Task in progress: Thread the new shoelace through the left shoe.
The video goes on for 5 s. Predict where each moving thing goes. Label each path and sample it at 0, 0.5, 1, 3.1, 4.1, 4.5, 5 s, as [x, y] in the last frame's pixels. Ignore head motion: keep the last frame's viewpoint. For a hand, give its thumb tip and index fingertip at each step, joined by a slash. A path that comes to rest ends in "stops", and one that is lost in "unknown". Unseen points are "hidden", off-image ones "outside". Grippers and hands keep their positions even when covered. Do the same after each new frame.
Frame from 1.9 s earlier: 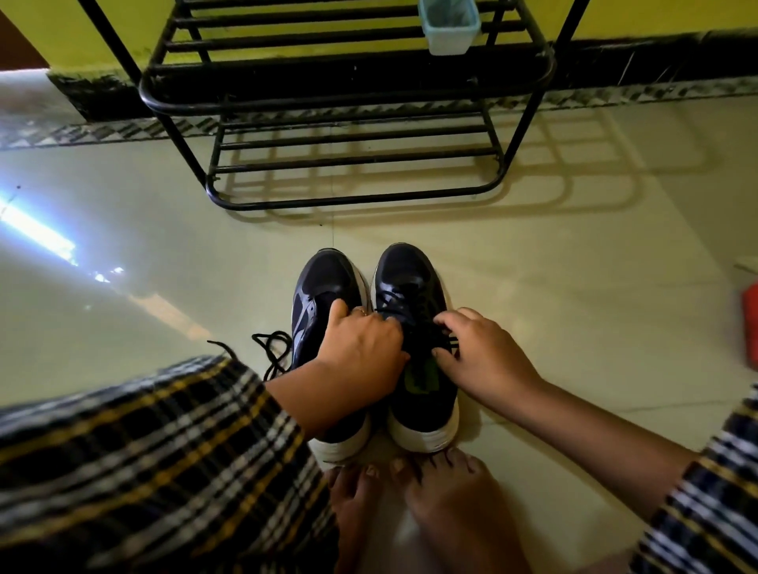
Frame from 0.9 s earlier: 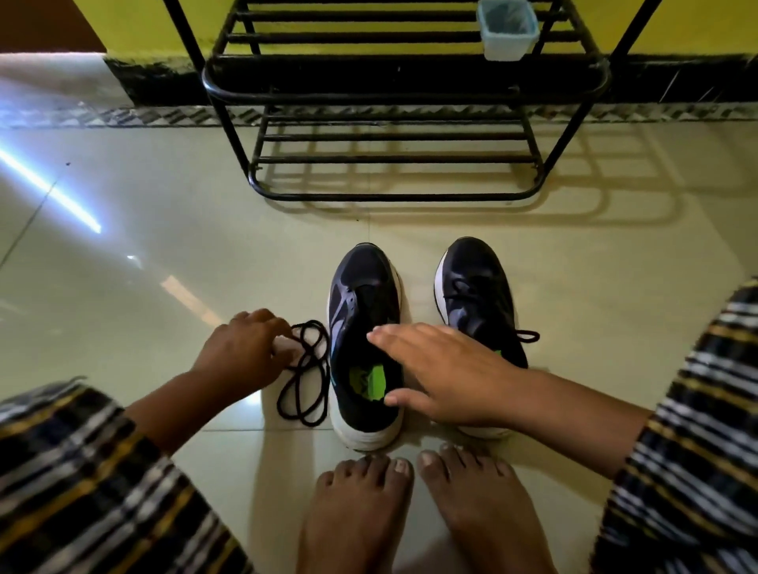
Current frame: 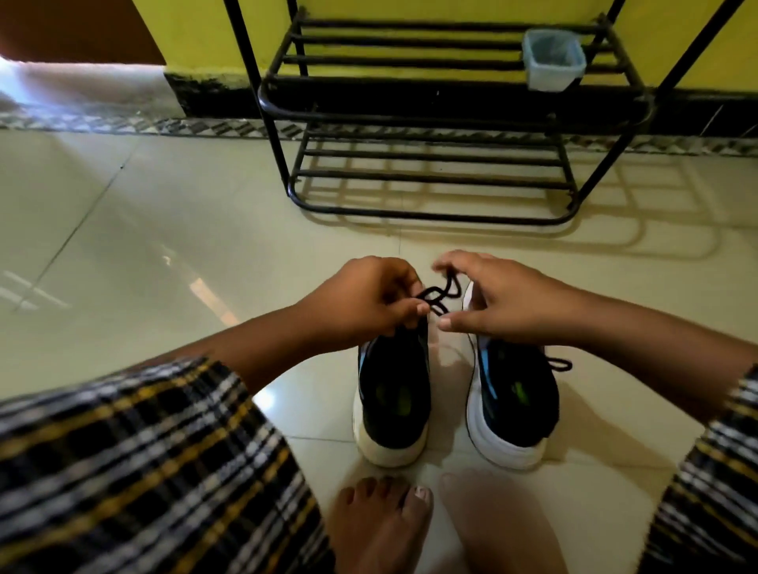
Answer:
black shoelace: [437, 295] [540, 150] [691, 135] [498, 264] [504, 301] [507, 298] [509, 296]
left hand: [425, 303]/[421, 301] [457, 153]/[468, 162] [550, 111]/[564, 109] [408, 307]/[432, 303] [457, 363]/[462, 325] [441, 326]/[452, 331] [424, 320]/[433, 337]
right hand: [432, 320]/[424, 269] [583, 155]/[615, 174] [539, 157]/[521, 166] [504, 256]/[506, 279] [496, 300]/[481, 304] [491, 280]/[492, 296] [525, 234]/[552, 258]

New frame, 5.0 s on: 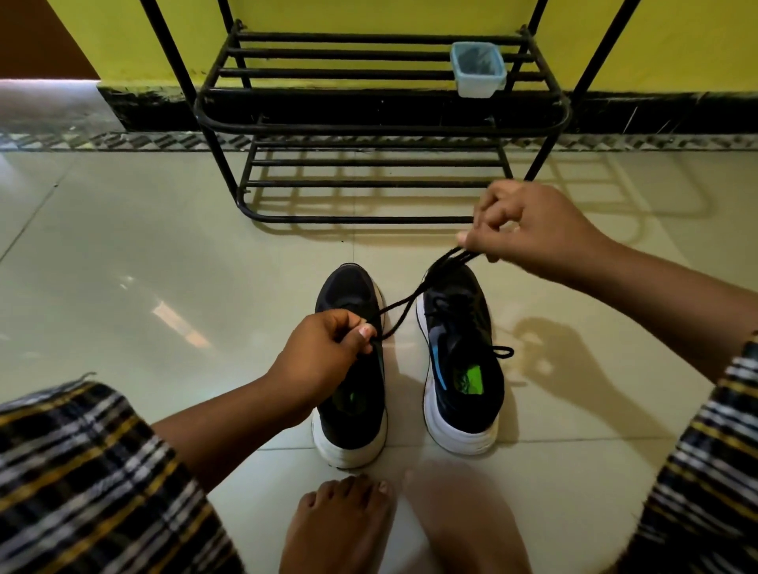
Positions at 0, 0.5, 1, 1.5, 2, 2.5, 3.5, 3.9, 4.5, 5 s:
black shoelace: [419, 292] [417, 348] [417, 358] [410, 342] [410, 344] [409, 345] [409, 342] [406, 346] stops
left hand: [370, 322]/[378, 337] [398, 325]/[406, 337] [405, 327]/[413, 319] [394, 321]/[401, 313] [393, 321]/[401, 310] [390, 319]/[397, 315] [379, 285]/[394, 303] [395, 297]/[403, 299] [388, 308]/[402, 285] [376, 540]/[376, 523]
right hand: [452, 234]/[480, 254] [407, 341]/[405, 326] [407, 319]/[426, 352] [412, 303]/[419, 319] [408, 316]/[418, 337] [403, 320]/[408, 341] [406, 313]/[413, 338] [402, 300]/[406, 337] [415, 293]/[408, 324] [408, 325]/[422, 355]

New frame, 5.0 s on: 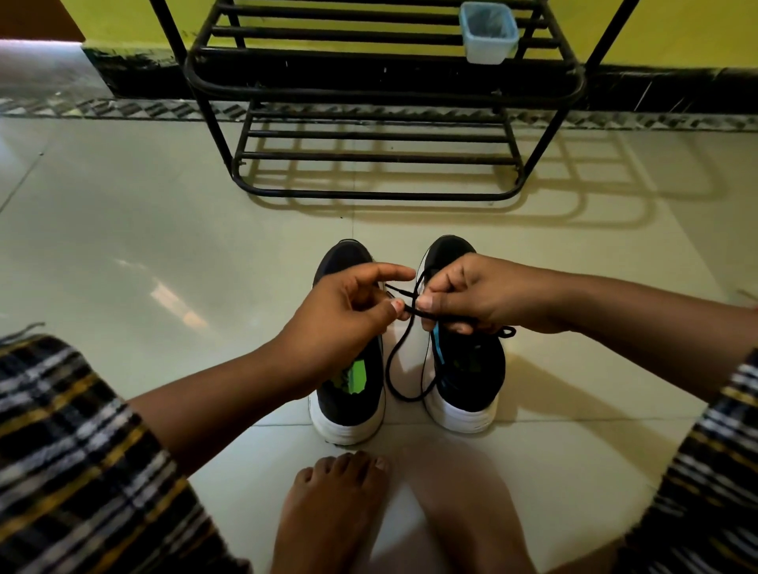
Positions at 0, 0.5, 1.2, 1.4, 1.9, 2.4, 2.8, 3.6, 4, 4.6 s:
black shoelace: [410, 325] [408, 329] [409, 327] [408, 328] [443, 219] [417, 269] [401, 223] [411, 263] [408, 272] [402, 286]
left hand: [372, 514]/[373, 499] [401, 304]/[417, 301] [404, 294]/[413, 284] [398, 292]/[407, 297] [328, 212]/[337, 216] [359, 231]/[368, 239] [352, 210]/[363, 221] [342, 199]/[347, 190] [378, 270]/[393, 282] [331, 281]/[336, 271]
right hand: [409, 300]/[423, 331] [406, 302]/[420, 330] [408, 301]/[411, 325] [406, 301]/[410, 325] [471, 217]/[466, 233] [437, 267]/[427, 240] [418, 227]/[411, 247] [426, 252]/[430, 264] [437, 267]/[434, 273] [473, 254]/[470, 259]

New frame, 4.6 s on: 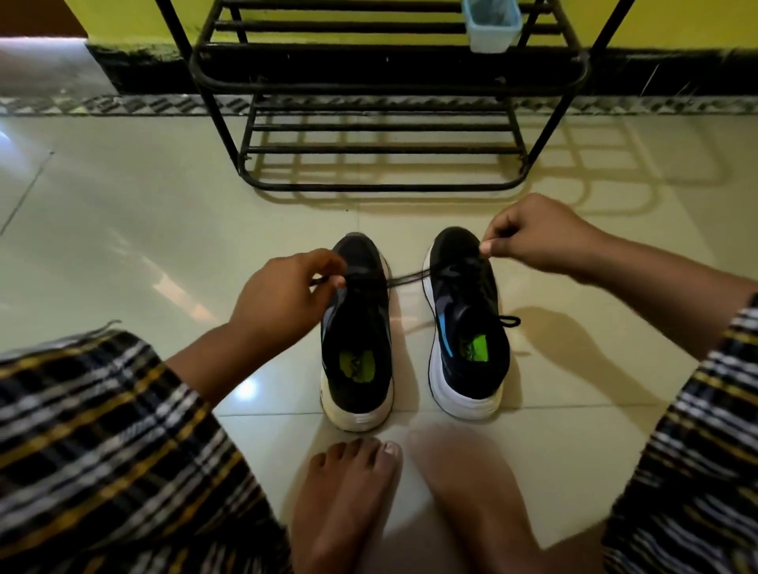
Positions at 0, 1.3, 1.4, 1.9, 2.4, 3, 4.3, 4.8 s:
black unlaced sneaker with white sole: [356, 334] [356, 334] [356, 334] [358, 328] [401, 329] [408, 327] [403, 323] [403, 324]
black shoelace: [409, 278] [244, 197] [280, 241] [276, 250] [283, 262] stops
left hand: [340, 274]/[344, 264] [227, 211]/[218, 211] [238, 274]/[241, 269] [310, 287]/[321, 295] [363, 286]/[376, 287] [376, 285]/[384, 283] [384, 280]/[378, 275] [374, 275]/[382, 276]
right hand: [477, 246]/[475, 251] [404, 230]/[386, 233] [411, 287]/[385, 283] [393, 352]/[370, 334] [450, 341]/[413, 354] [441, 283]/[420, 293] [391, 327]/[413, 322] [386, 309]/[392, 314]

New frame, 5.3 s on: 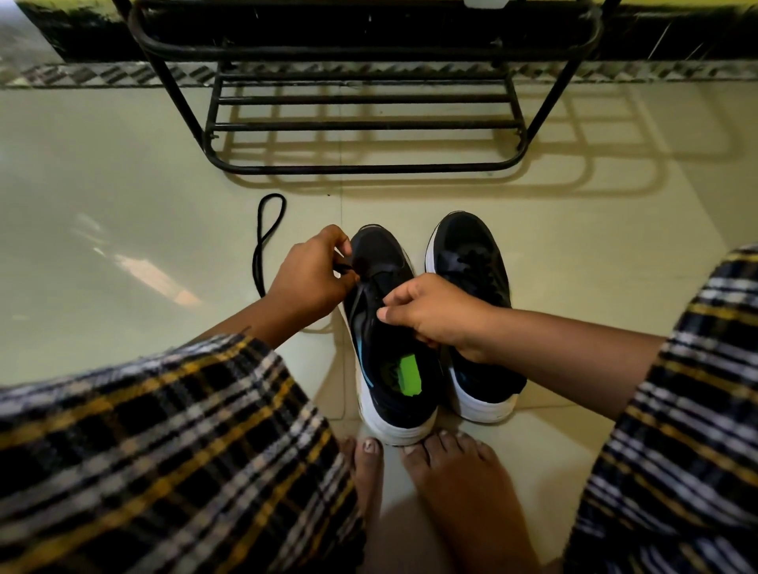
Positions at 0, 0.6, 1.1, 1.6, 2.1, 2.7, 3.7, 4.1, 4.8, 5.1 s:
black unlaced sneaker with white sole: [390, 335] [390, 334] [395, 332] [393, 332] [390, 332] [398, 329] [407, 330] [394, 337] stops
left hand: [354, 273]/[348, 255] [355, 269]/[360, 260] [372, 274]/[366, 264] [373, 260]/[378, 266] [364, 271]/[362, 271] [392, 270]/[360, 280] [384, 275]/[386, 274] [387, 274]/[391, 252] [384, 274]/[385, 276] [379, 283]/[380, 288]
right hand: [374, 310]/[389, 323] [371, 303]/[389, 320] [378, 308]/[393, 316] [380, 308]/[399, 316] [380, 307]/[392, 319] [366, 316]/[391, 326] [404, 270]/[394, 256] [437, 255]/[431, 254] [399, 314]/[422, 321] [408, 318]/[435, 322]

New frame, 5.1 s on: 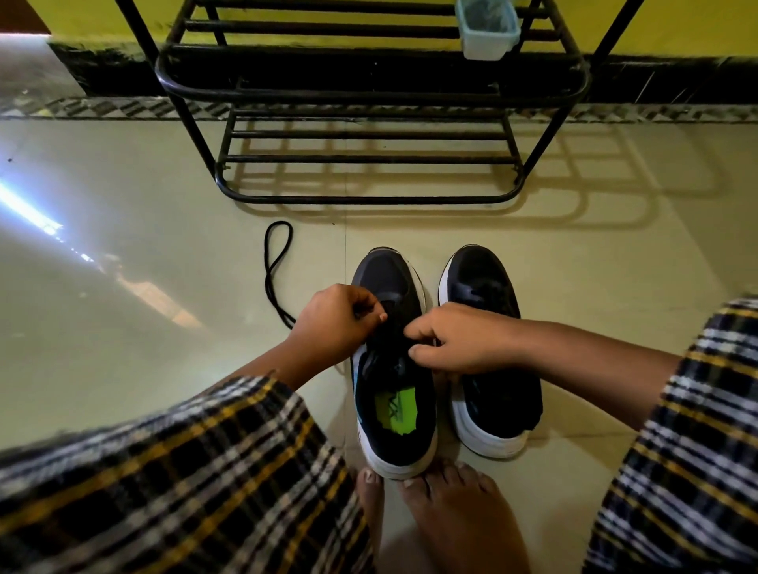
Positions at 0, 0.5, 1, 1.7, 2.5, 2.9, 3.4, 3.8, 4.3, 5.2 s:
black shoelace: [269, 278] [269, 280] [272, 279] [271, 280] [282, 283] [281, 283] [280, 281] [281, 282] [281, 279] [304, 281]
left hand: [382, 311]/[383, 316] [388, 310]/[392, 323] [383, 305]/[387, 306] [379, 309]/[367, 295] [394, 308]/[382, 298] [395, 308]/[387, 301] [397, 307]/[395, 299] [398, 312]/[398, 294] [399, 300]/[409, 298] [349, 270]/[373, 265]
right hand: [410, 347]/[436, 351] [399, 357]/[429, 361] [396, 357]/[425, 364] [397, 357]/[421, 362] [389, 359]/[418, 364] [398, 305]/[414, 303] [394, 296]/[406, 303] [395, 284]/[401, 295] [385, 272]/[392, 273] [401, 235]/[399, 252]

